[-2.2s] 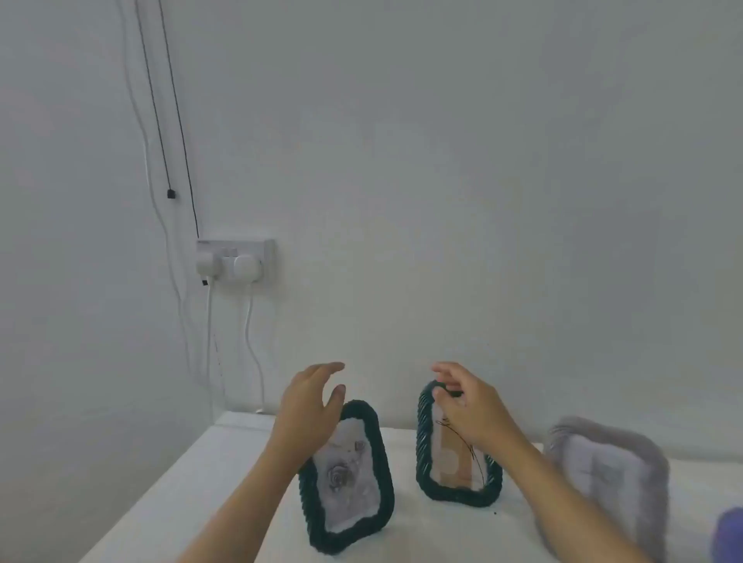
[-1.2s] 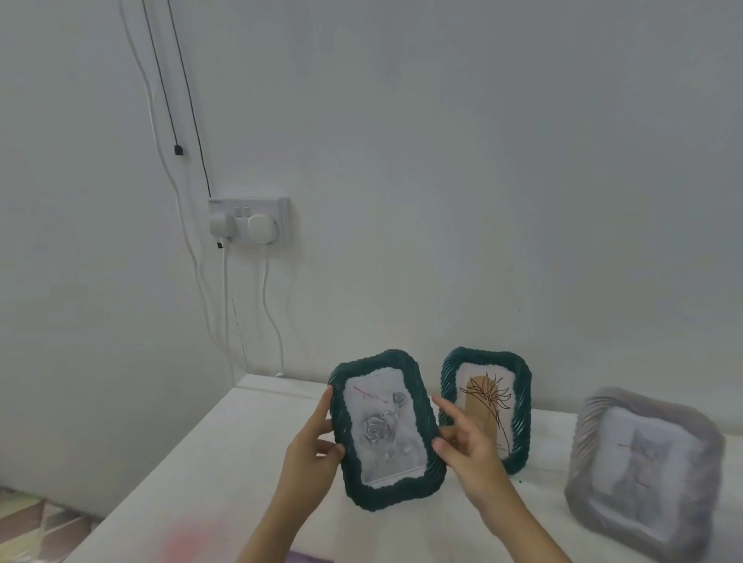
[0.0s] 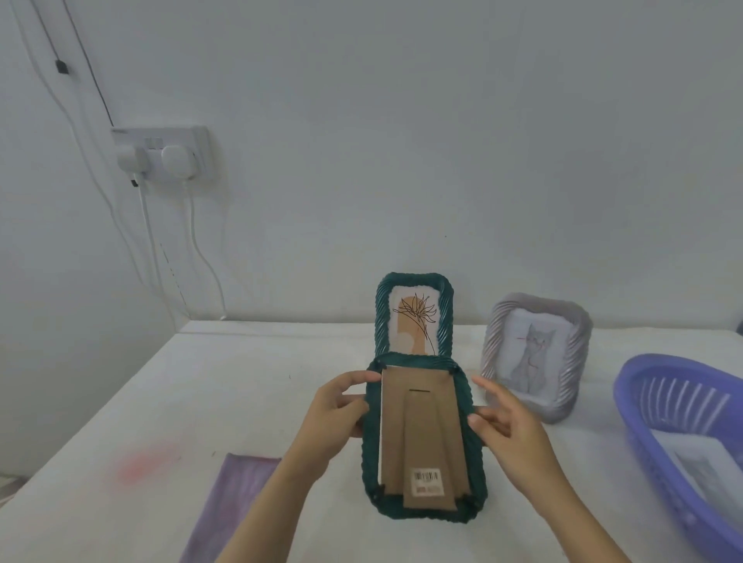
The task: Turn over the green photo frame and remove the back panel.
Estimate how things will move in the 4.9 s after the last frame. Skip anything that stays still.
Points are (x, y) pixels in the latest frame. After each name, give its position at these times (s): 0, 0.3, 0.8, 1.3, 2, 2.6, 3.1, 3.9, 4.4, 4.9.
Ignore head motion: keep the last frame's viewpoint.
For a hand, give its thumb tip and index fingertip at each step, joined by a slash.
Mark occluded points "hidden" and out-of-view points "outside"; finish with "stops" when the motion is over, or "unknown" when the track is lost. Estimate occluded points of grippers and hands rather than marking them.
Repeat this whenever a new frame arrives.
green woven photo frame: (423, 438) (428, 474) (434, 488) stops
brown cardboard back panel: (423, 436) (428, 473) (432, 485) stops
left hand: (362, 403)/(383, 381) (405, 446)/(389, 416) (420, 480)/(394, 412) (424, 531)/(396, 415) (421, 532)/(398, 412) (421, 532)/(396, 411) (422, 531)/(394, 416) outside/(401, 527) (401, 560)/(404, 548) (412, 521)/(402, 481)
right hand: (465, 415)/(467, 376) (471, 456)/(471, 408) (466, 466)/(470, 422) (437, 545)/(451, 423) (442, 526)/(453, 417) (441, 526)/(447, 420) (440, 522)/(446, 421) outside/(460, 540) outside/(461, 558) (473, 526)/(469, 482)

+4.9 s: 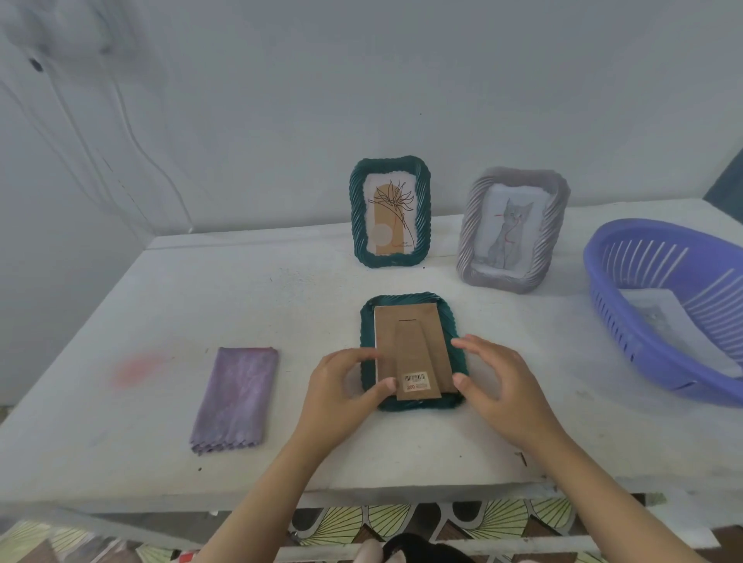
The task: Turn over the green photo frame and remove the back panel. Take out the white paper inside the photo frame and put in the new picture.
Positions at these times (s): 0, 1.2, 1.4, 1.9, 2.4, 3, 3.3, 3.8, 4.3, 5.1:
brown cardboard back panel: (412, 349) (414, 340) (413, 340) (352, 315) (300, 312) stops
white paper with rose sketch: hidden hidden hidden (410, 350) (410, 350) (410, 349) (412, 340) (428, 318) (507, 312) (615, 353)
purple plastic basket: (671, 305) (671, 305) (671, 305) (671, 305) (671, 305) (671, 305) (671, 305) (671, 305) (671, 305) outside
left hand: (397, 378)/(386, 349) (412, 390)/(394, 332) (409, 390)/(396, 338) (341, 343)/(328, 308) (279, 327)/(277, 304) (386, 389)/(382, 326) (386, 388)/(384, 327) (394, 339)/(400, 317) (466, 324)/(477, 306) (591, 359)/(589, 339)
right hand: (451, 375)/(448, 341) (446, 364)/(435, 342) (444, 360)/(434, 342) (443, 360)/(435, 342) (443, 364)/(434, 344) (424, 357)/(429, 331) (438, 337)/(429, 324) (460, 327)/(458, 314) (607, 316)/(605, 292) (700, 345)/(669, 312)

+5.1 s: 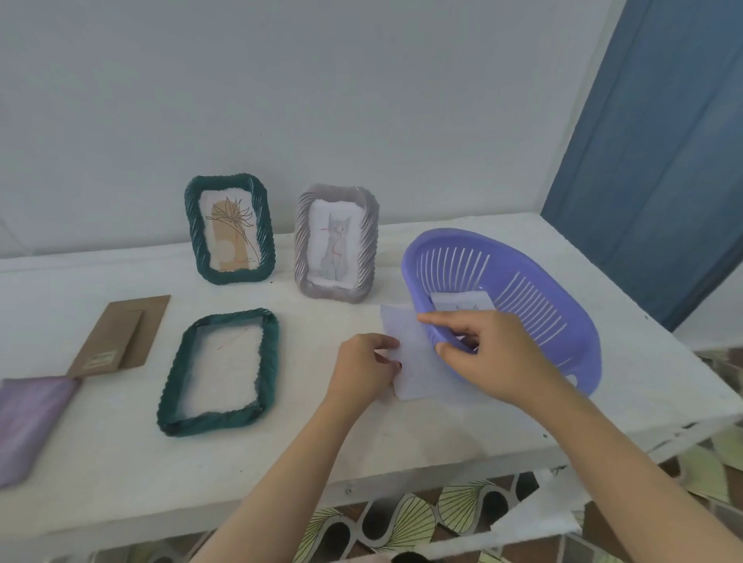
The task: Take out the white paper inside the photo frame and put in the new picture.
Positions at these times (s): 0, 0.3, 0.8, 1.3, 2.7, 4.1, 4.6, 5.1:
white paper with cat sketch: (464, 305) (464, 305) (476, 332) (477, 335) (287, 283) (172, 359) (158, 356) (151, 353)
purple plastic basket: (505, 311) (497, 316) (492, 321) (492, 322) (518, 319) stops
left hand: (392, 362)/(395, 343) (398, 364)/(395, 344) (440, 334)/(409, 287) (439, 335)/(410, 287) (277, 297)/(283, 277) (191, 363)/(195, 332) (189, 366)/(195, 328) (192, 367)/(199, 334)
right hand: (439, 341)/(416, 312) (426, 358)/(405, 327) (500, 349)/(497, 316) (496, 361)/(510, 322) (305, 326)/(305, 300) (249, 359)/(245, 333) (246, 355)/(245, 329) (251, 356)/(247, 336)

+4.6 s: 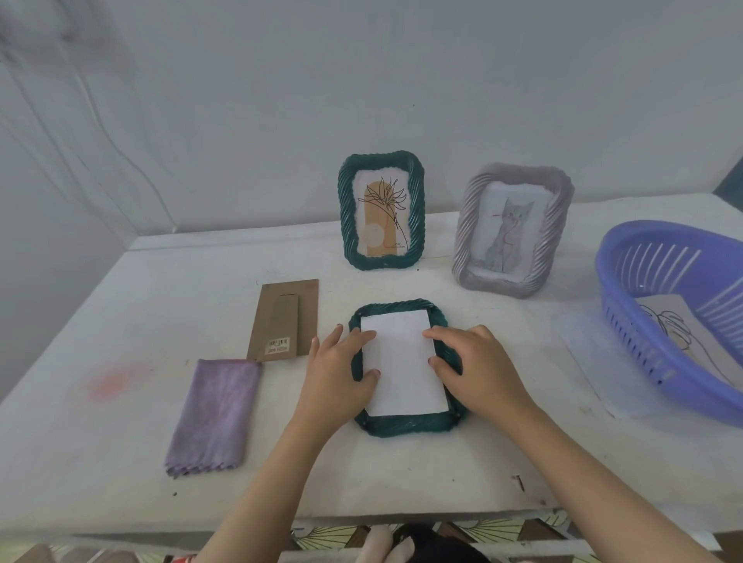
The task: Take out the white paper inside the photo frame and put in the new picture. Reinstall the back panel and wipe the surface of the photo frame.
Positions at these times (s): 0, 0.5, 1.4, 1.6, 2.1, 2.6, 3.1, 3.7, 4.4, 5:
brown cardboard back panel: (284, 319) (284, 319) (290, 318) (292, 313) (334, 287) (403, 345) (406, 359) (405, 365) stops
white paper with cat sketch: (403, 362) (404, 360) (368, 355) (368, 355) (368, 355) (368, 355) hidden hidden hidden hidden
left hand: (373, 360)/(372, 320) (374, 360)/(373, 326) (284, 339)/(266, 306) (283, 334)/(273, 302) (313, 309)/(305, 283) (382, 365)/(369, 325) (377, 417)/(371, 334) (377, 423)/(370, 338) (380, 417)/(371, 335) (384, 395)/(375, 337)
right hand: (430, 352)/(422, 324) (434, 354)/(423, 331) (309, 334)/(308, 299) (305, 324)/(309, 287) (362, 288)/(362, 258) (428, 341)/(423, 315) (432, 357)/(426, 329) (431, 361)/(422, 335) (435, 361)/(425, 333) (430, 371)/(422, 328)

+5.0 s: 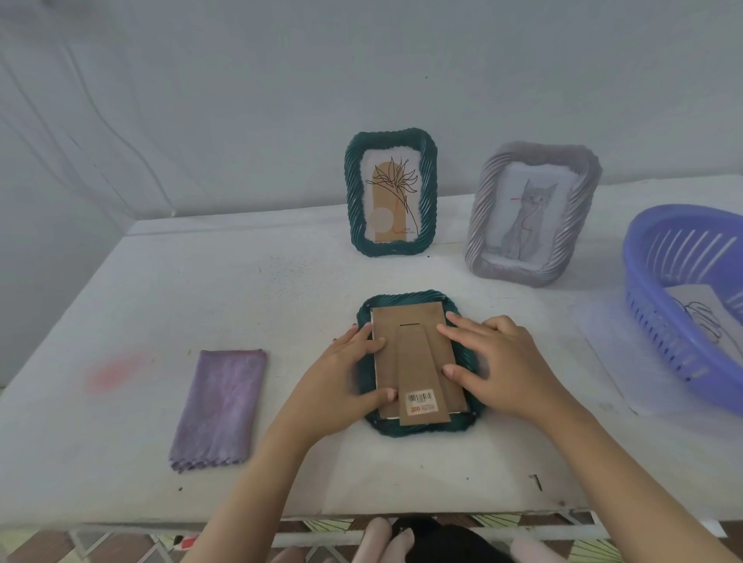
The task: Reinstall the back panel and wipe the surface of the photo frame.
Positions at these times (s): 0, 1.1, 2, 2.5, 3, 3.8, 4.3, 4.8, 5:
left hand: (394, 389)/(385, 328) (378, 332)/(372, 289) (379, 308)/(380, 296) (377, 308)/(379, 298) (380, 325)/(393, 310) (394, 424)/(387, 400) (392, 420)/(384, 395) (388, 403)/(385, 398) (389, 406)/(385, 398)
right hand: (443, 365)/(434, 319) (441, 329)/(436, 284) (438, 316)/(431, 292) (437, 302)/(433, 295) (442, 328)/(431, 305) (457, 427)/(446, 405) (456, 418)/(453, 410) (455, 418)/(452, 407) (454, 414)/(465, 412)

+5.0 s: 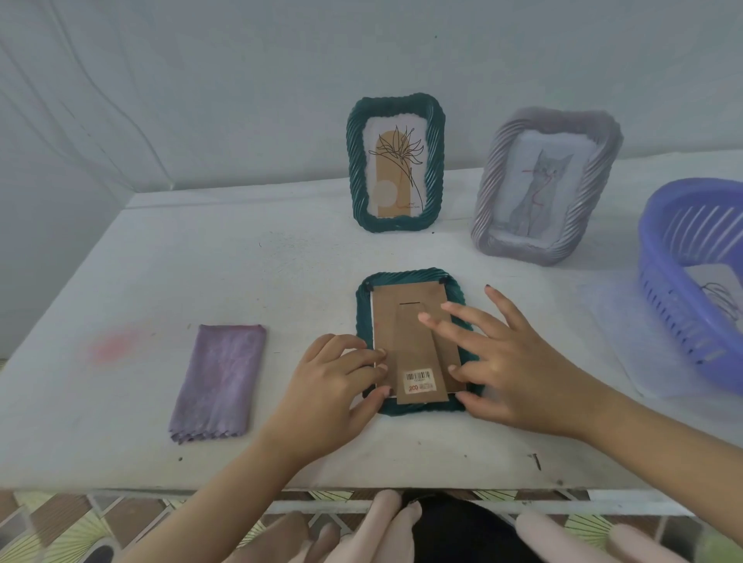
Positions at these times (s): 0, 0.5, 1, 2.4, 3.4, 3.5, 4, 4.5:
green woven photo frame: (418, 340) (417, 340) (410, 322) (412, 335) (413, 387) (413, 387) (408, 343) (407, 339)
brown cardboard back panel: (416, 341) (415, 341) (407, 296) hidden hidden hidden hidden hidden
white paper with cat sketch: hidden hidden hidden (413, 330) hidden hidden (387, 335) (405, 317)
folded purple cloth: (218, 382) (218, 382) (218, 382) (232, 359) (413, 344) (421, 334) (421, 325) (407, 347)
left hand: (388, 384)/(385, 376) (411, 377)/(393, 348) (456, 301)/(402, 246) (226, 359)/(226, 326) (406, 311)/(401, 276) (396, 309)/(399, 277) (404, 388)/(367, 295) (400, 386)/(364, 301)
right hand: (454, 393)/(465, 391) (456, 378)/(443, 349) (511, 283)/(468, 265) (464, 336)/(457, 311) (423, 328)/(421, 287) (436, 321)/(424, 294) (400, 344)/(417, 289) (408, 380)/(387, 339)

